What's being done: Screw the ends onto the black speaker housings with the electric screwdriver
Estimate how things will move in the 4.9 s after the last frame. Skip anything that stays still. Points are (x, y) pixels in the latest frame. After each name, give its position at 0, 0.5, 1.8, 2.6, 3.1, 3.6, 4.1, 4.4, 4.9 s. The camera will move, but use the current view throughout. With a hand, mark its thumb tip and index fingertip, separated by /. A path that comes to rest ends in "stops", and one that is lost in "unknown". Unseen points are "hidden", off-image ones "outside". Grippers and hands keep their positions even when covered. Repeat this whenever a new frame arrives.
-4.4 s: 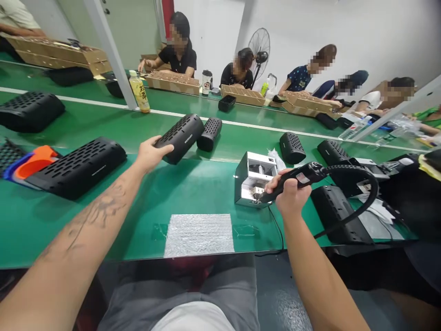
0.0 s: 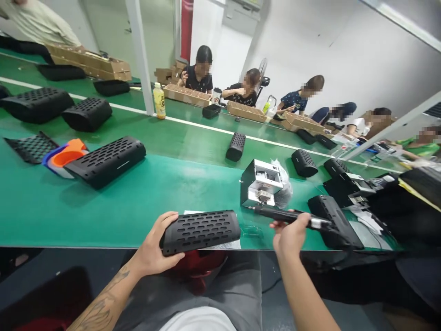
black perforated speaker housing: (200, 232) (198, 232) (222, 227) (213, 228) (213, 228) (215, 232) (218, 224) stops
black electric screwdriver: (289, 217) (251, 213) hidden (219, 227) (219, 229) (293, 184) (303, 193) (306, 225) (286, 223)
left hand: (180, 245)/(179, 216) (178, 242)/(178, 213) (208, 249)/(203, 212) (211, 251)/(205, 213) (212, 250)/(205, 213) (223, 290)/(238, 279) (216, 242)/(220, 207) stops
right hand: (308, 208)/(290, 210) (263, 206)/(255, 208) unknown

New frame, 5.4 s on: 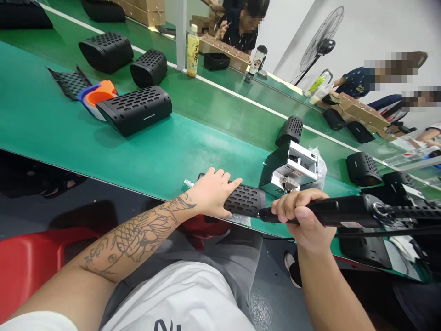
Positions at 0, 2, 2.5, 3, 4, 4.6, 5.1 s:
black perforated speaker housing: (236, 198) (228, 196) (226, 198) (233, 201) (232, 199) (231, 199) (235, 199)
black electric screwdriver: (327, 211) hidden hidden hidden (294, 200) (294, 202) (350, 174)
left hand: (230, 214)/(238, 181) (248, 222)/(248, 225) (245, 222)/(241, 234) (228, 214)/(243, 193) (217, 210)/(229, 192) (215, 210)/(229, 191) (216, 210)/(226, 186)

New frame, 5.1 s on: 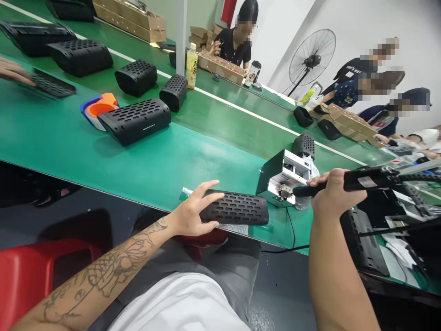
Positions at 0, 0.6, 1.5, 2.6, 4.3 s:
black perforated speaker housing: (233, 208) (235, 208) (226, 206) (235, 117) (253, 125)
black electric screwdriver: (341, 183) (335, 221) (252, 204) stops
clear plastic bag of screws: (314, 172) (314, 172) (314, 172) (314, 172) (402, 210)
left hand: (214, 219)/(224, 195) (212, 225)/(214, 184) (217, 227)/(217, 185) (239, 127)/(230, 114) (430, 169)/(405, 175)
right hand: (332, 165)/(330, 176) (405, 234)/(342, 208) (209, 223)/(220, 213) (265, 198)/(258, 204) (355, 214)/(360, 213)

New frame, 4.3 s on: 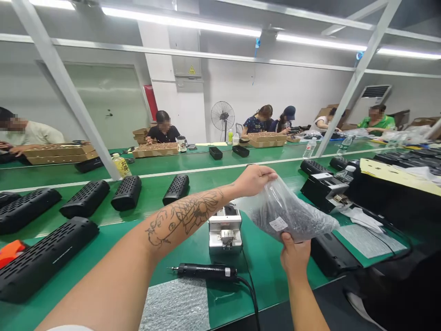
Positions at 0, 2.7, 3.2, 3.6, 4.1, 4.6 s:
clear plastic bag of screws: (288, 214) (254, 197) (261, 212) (265, 221) (254, 212) (250, 215)
left hand: (279, 174)/(275, 183) (254, 176)/(258, 180) (283, 191)/(275, 196) (277, 190)/(279, 186) (251, 187)/(249, 187) (245, 161)/(253, 157)
right hand: (282, 228)/(297, 217) (312, 247)/(293, 232) (277, 232)/(278, 228) (276, 227)/(259, 225) (269, 223)/(257, 218) (262, 229)/(263, 226)

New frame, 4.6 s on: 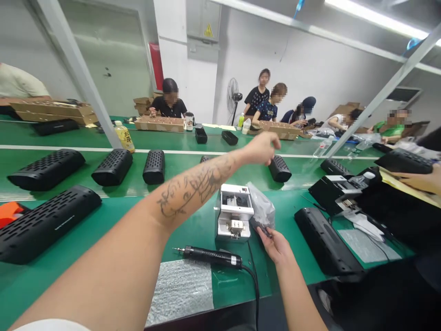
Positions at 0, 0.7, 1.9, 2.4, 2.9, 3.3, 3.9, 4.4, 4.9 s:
black perforated speaker housing: (154, 166) (154, 166) (160, 166) (158, 185) (168, 287) (170, 288) (169, 288) (169, 287) (174, 284)
black electric screwdriver: (210, 257) (210, 257) hidden (298, 235) (262, 217) (275, 285) (247, 278) (241, 280) (264, 221)
clear plastic bag of screws: (261, 208) (253, 212) stops
left hand: (270, 152)/(279, 149) (242, 209)/(242, 210) (172, 175)/(159, 173) (148, 202)/(138, 189) (131, 327)/(143, 268) (145, 327)/(141, 265) (144, 327)/(141, 264) (144, 327)/(142, 265) (152, 325)/(146, 267)
right hand: (268, 222)/(269, 219) (272, 263)/(275, 258) unknown

